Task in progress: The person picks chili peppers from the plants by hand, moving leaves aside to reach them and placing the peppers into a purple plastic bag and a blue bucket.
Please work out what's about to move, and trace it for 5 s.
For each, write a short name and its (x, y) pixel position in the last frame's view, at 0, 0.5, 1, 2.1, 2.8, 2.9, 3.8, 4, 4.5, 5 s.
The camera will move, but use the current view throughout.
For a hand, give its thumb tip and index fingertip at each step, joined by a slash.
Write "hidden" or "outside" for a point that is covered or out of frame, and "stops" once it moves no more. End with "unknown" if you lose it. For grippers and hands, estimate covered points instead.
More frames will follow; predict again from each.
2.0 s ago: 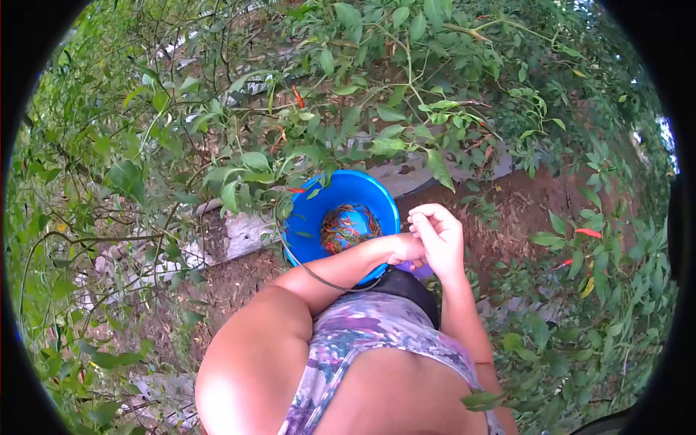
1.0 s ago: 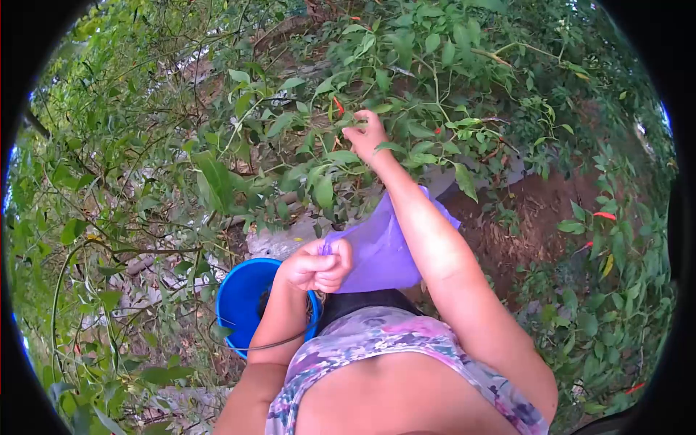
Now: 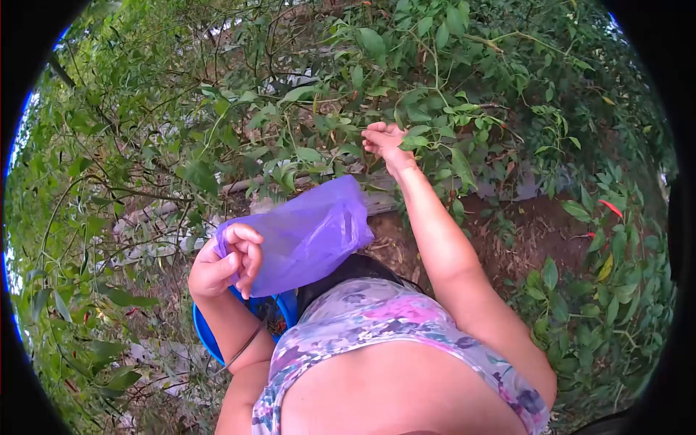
blue bucket: (246, 318) (246, 304) (253, 255) (292, 219) (301, 219) (297, 223) (295, 227) (294, 226) (301, 215) (305, 220)
purple plastic bag: (302, 237) (315, 228) (344, 203) (368, 200) (368, 210) (366, 210) (364, 212) (363, 209) (373, 204) (371, 207)
leafy chili branch: (444, 114) (444, 114) (423, 128) (438, 132) stops
handful of chili peppers: hidden hidden (389, 185) (405, 181) (398, 189) (396, 191) hidden hidden hidden hidden
left hand: (227, 257)/(255, 237) (276, 228)/(295, 220) (373, 142)/(377, 145) (397, 144)/(399, 147) (401, 154)/(401, 156) (390, 143)/(392, 142) (385, 148)/(389, 146) (386, 144)/(388, 146) (408, 148)/(408, 149) (398, 149)/(402, 148)
right hand: (366, 132)/(369, 127) (375, 156)/(375, 152) (394, 154)/(390, 153) (405, 163)/(401, 168) (400, 170)/(400, 167) (400, 174)/(399, 173) (412, 152)/(419, 152) (411, 154)/(417, 153) (410, 159)/(411, 158) (418, 167)/(419, 165)

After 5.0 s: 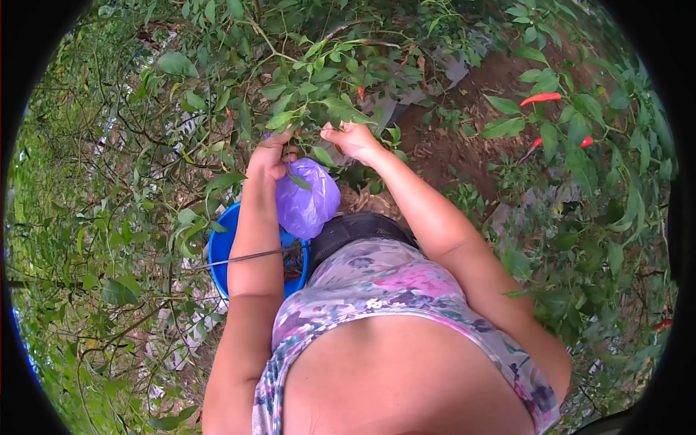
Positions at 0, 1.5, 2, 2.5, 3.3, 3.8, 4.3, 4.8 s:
blue bucket: (259, 252) (254, 245) (252, 233) (254, 265) (255, 250) (258, 266) (260, 246) (257, 247)
purple plastic bag: (307, 198) (327, 182) (324, 186) (299, 201) (309, 186) (310, 194) (317, 187) (314, 182)
leafy chili branch: (313, 89) (318, 74) (318, 86) (317, 90) (315, 85) (311, 91) (312, 87) (317, 81)
handful of chili peppers: hidden hidden (343, 142) (405, 129) (324, 123) (339, 148) (344, 150) (332, 161)
left hand: (292, 130)/(296, 125) (336, 110)/(333, 117) (330, 121)/(332, 121) (289, 133)/(296, 133) (292, 126)/(298, 119) (301, 125)/(306, 122) (303, 117)/(311, 125) (310, 117)/(312, 122)
right hand: (321, 131)/(322, 129) (355, 111)/(357, 107) (339, 128)/(338, 127) (407, 104)/(398, 104) (317, 116)/(316, 116) (325, 133)/(319, 142) (332, 140)/(330, 151) (323, 126)/(326, 132)

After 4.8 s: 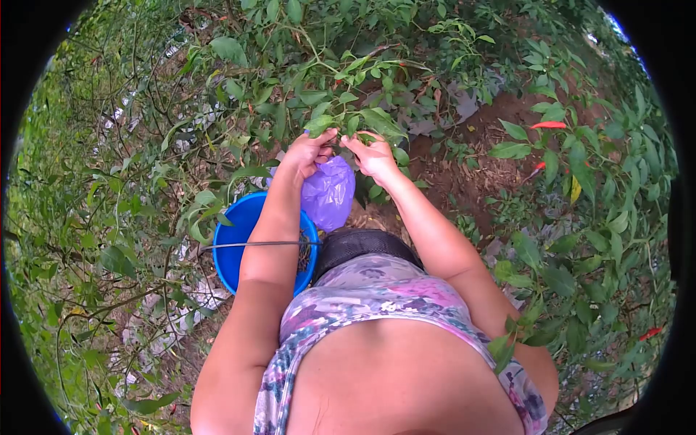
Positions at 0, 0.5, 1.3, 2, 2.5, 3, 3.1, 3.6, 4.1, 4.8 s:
blue bucket: (263, 246) (262, 249) (260, 269) (266, 246) (267, 245) (266, 244) (266, 243) (263, 246) (260, 252) (249, 263)
purple plastic bag: (327, 192) (317, 196) (326, 236) (315, 190) (310, 186) (312, 186) (312, 185) (338, 190) (334, 195) (326, 186)
handful of chili peppers: (349, 174) (336, 182) hidden hidden hidden hidden hidden hidden hidden hidden
left hand: (333, 130)/(334, 135) (321, 128)/(323, 126) (343, 154)/(345, 157) (370, 157)/(375, 155) (368, 151)/(369, 157) (368, 147)/(372, 156) (369, 147)/(373, 153) (368, 140)/(370, 142) (351, 135)/(351, 138) (319, 125)/(322, 115)
right hand: (345, 140)/(347, 147) (327, 172)/(328, 182) (278, 210)/(280, 214) (385, 160)/(385, 157) (381, 160)/(384, 159) (380, 158)/(383, 158) (381, 157)/(385, 157) (382, 145)/(389, 151) (409, 118)/(407, 117) (396, 96)/(386, 104)

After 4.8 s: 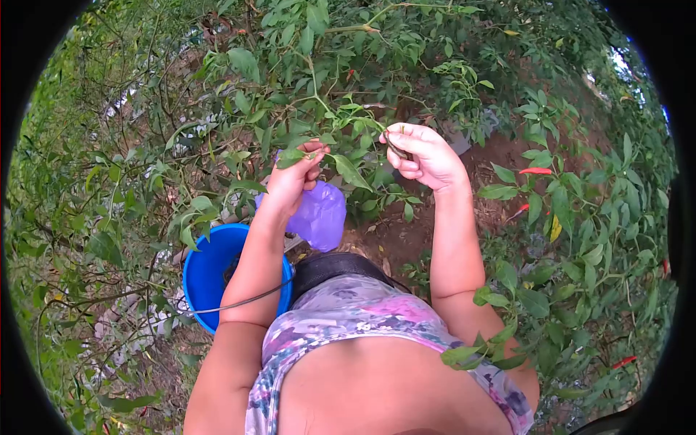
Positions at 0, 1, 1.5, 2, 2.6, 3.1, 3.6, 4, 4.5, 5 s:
blue bucket: (235, 279) (240, 267) (243, 264) (243, 268) (241, 269) (238, 268) (240, 271) (239, 272) stops
purple plastic bag: (318, 214) (342, 212) (343, 210) (341, 217) (333, 209) (329, 206) (329, 205) (327, 209) (323, 206) (321, 206)
leafy chili branch: (337, 122) (346, 121) (346, 125) (337, 130) (328, 128) (324, 129) (320, 129) (322, 137) (303, 136) (300, 140)
handful of dark chili peppers: (397, 147) (389, 151) (385, 153) (407, 147) (367, 115) (367, 115) (363, 118) (364, 127) (361, 102) (359, 86)
left hand: (318, 154)/(322, 144) (359, 143)/(361, 140) (363, 144)/(362, 146) (354, 149)/(352, 153) (346, 133)/(348, 133) (337, 132)/(340, 131) (333, 135)/(335, 133) (334, 147)/(339, 146) (317, 147)/(317, 143) (314, 149)/(314, 146)
right hand: (395, 136)/(384, 142) (378, 158)/(371, 151) (374, 154)/(375, 154) (406, 126)/(403, 131) (354, 127)/(359, 130) (351, 126)/(354, 130) (347, 132)/(347, 130) (353, 143)/(349, 144) (348, 59)/(345, 75) (354, 71)/(349, 72)

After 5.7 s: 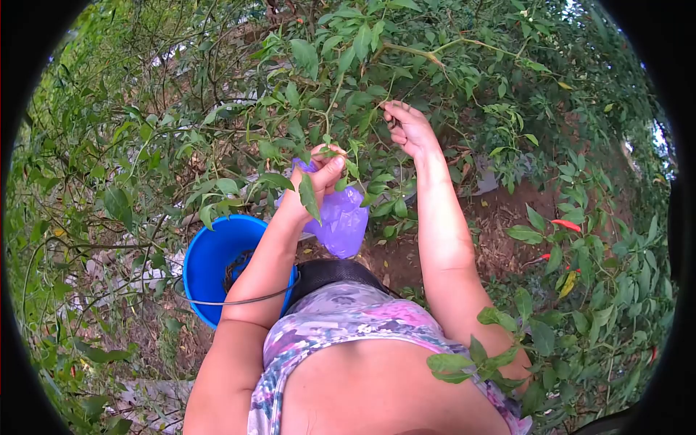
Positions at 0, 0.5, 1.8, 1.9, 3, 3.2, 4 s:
blue bucket: (236, 272) (235, 276) (211, 299) (216, 300) (209, 328) (206, 337) (214, 340)
purple plastic bag: (337, 220) (333, 222) (309, 253) (298, 243) (266, 254) (255, 256) (258, 258)
leafy chili branch: (329, 147) (330, 145) (390, 138) stops
handful of dark chili peppers: (393, 123) (396, 136) (400, 166) (383, 194) hidden hidden hidden
left hand: (343, 158)/(342, 154) (342, 160)/(344, 157) (330, 247)/(336, 246) (353, 271)/(357, 271) (327, 288)/(328, 289) (314, 281)/(316, 284) (273, 252)/(275, 256)
right hand: (390, 107)/(387, 106) (391, 116)/(388, 119) (403, 149)/(396, 143) (384, 162)/(377, 162) (285, 171)/(280, 165) (293, 169)/(287, 165) (299, 181)/(299, 179)

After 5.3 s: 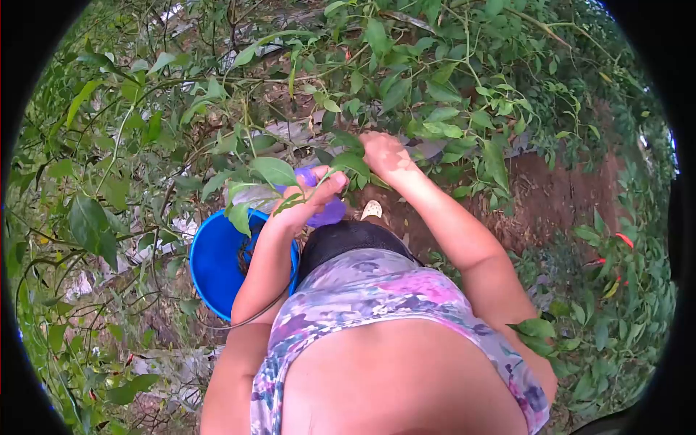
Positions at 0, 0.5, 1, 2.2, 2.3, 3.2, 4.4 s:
blue bucket: (241, 265) (249, 236) (237, 241) (234, 233) (239, 232) (236, 235) (250, 266)
purple plastic bag: (321, 204) (307, 170) (286, 170) (299, 174) (299, 177) (285, 176) (319, 204)
handful of dark chili peppers: hidden hidden hidden hidden hidden (347, 155) outside
left hand: (342, 184)/(342, 189) (353, 159)/(355, 164) (344, 156)/(345, 162) (321, 148)/(322, 157) (320, 153)/(321, 163) (356, 166)/(360, 168) (386, 200)/(391, 205)
right hand: (371, 152)/(366, 146) (376, 152)/(368, 145) (375, 147)/(368, 127) (352, 87)/(350, 86) (355, 85)/(354, 84) (334, 137)/(329, 134) outside

